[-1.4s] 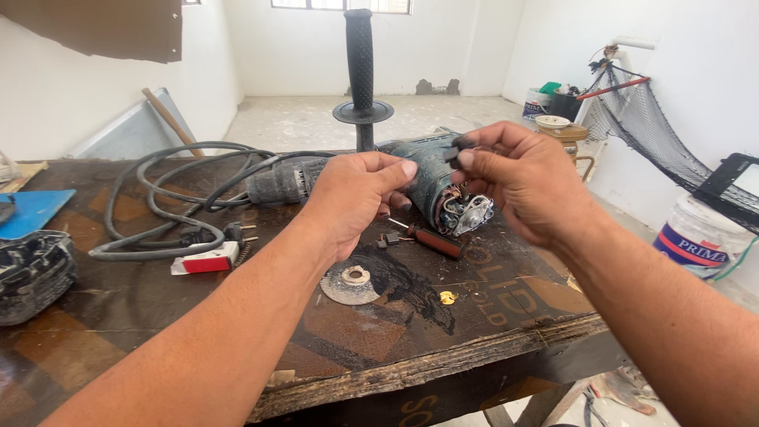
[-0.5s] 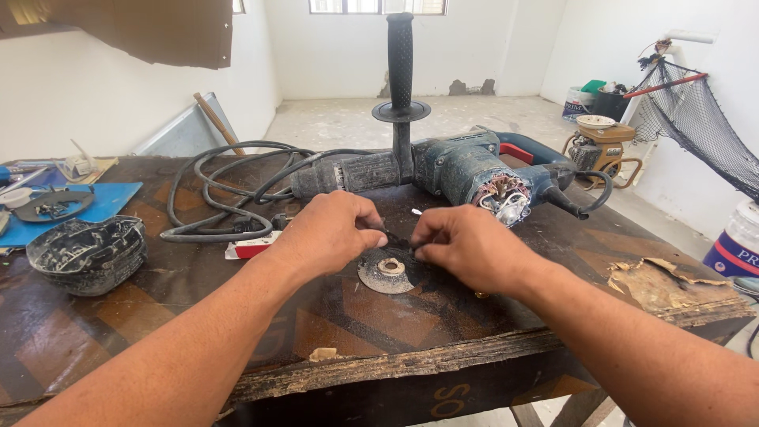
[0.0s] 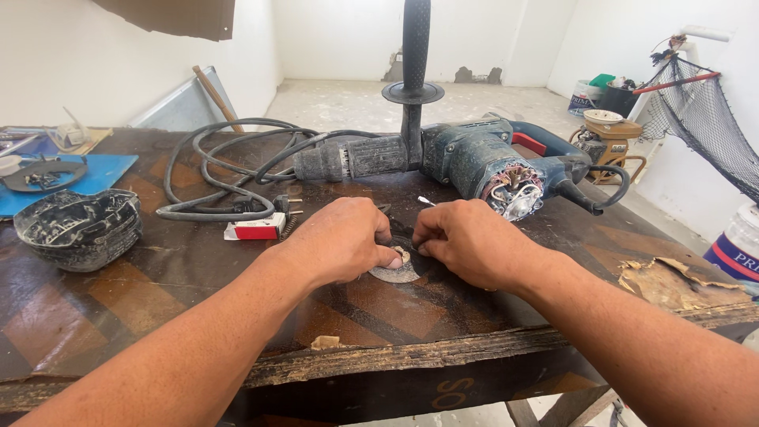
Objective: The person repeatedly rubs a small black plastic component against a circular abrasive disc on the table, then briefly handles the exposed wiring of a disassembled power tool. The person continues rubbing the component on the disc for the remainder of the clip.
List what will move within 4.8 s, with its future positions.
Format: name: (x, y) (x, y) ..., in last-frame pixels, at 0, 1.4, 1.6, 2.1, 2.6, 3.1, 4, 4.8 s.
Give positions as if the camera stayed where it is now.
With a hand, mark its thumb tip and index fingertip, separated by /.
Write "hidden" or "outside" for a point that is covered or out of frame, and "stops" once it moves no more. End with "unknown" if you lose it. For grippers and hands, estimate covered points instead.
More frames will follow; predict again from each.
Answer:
small black carbon brush: hidden hidden hidden (421, 196) (419, 203) hidden hidden (407, 216)
left hand: (402, 268)/(381, 249) (407, 272)/(379, 251) (399, 275)/(375, 254) (407, 204)/(414, 192) (409, 208)/(411, 198) (398, 260)/(378, 245) (358, 238)/(354, 223) (386, 222)/(385, 192)
right hand: (427, 250)/(424, 243) (423, 247)/(407, 235) (427, 245)/(417, 235) (435, 191)/(428, 196) (430, 191)/(433, 201) (427, 245)/(425, 237) (423, 249)/(422, 238) (413, 224)/(417, 214)

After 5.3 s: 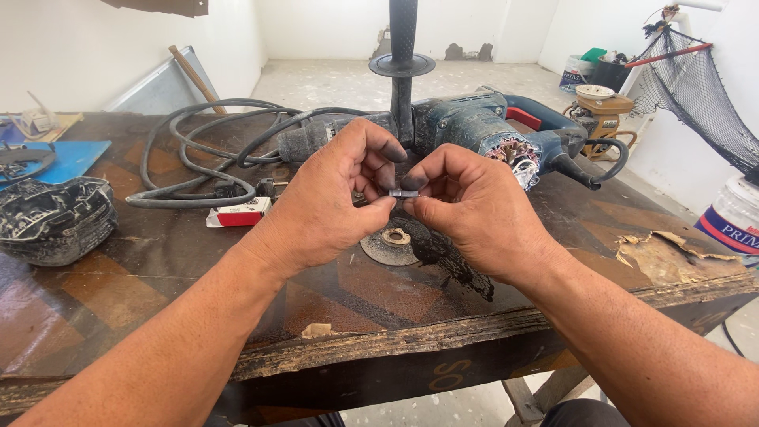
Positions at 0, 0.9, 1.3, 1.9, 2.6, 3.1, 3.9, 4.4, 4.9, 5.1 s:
small black carbon brush: (409, 193) (413, 194) (413, 194) (414, 213) hidden hidden hidden hidden hidden hidden
left hand: (392, 204)/(396, 161) (399, 205)/(398, 157) (398, 202)/(397, 158) (346, 225)/(344, 211) (394, 252)/(386, 234) (401, 270)/(369, 237) (401, 267)/(370, 236) (400, 266)/(372, 234) (398, 267)/(388, 236) (401, 265)/(388, 235)
right hand: (408, 203)/(411, 191) (413, 204)/(428, 187) (412, 200)/(428, 185) (419, 224)/(424, 219) (418, 225)/(416, 216) (416, 223)/(418, 219) (431, 236)/(431, 229) (429, 237)/(431, 231) (435, 239)/(435, 232) (411, 217)/(415, 212)

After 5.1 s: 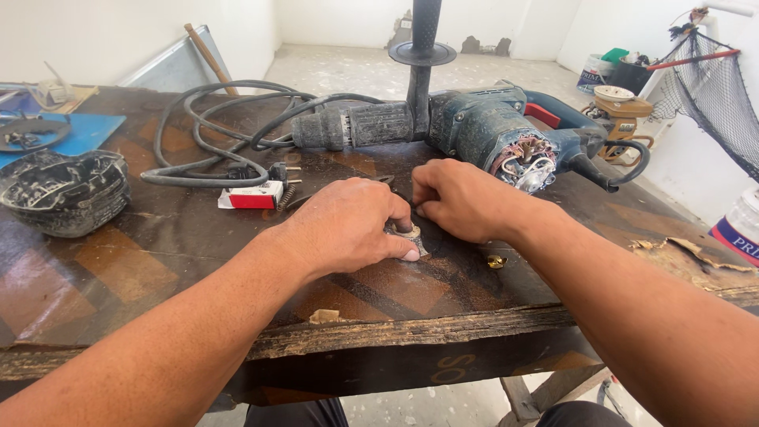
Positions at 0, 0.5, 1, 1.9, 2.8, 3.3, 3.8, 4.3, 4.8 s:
right hand: (426, 211)/(430, 206) (422, 210)/(424, 206) (418, 204)/(420, 199) (434, 219)/(436, 214) (449, 235)/(443, 225) (447, 235)/(436, 229) (444, 230)/(441, 226) stops

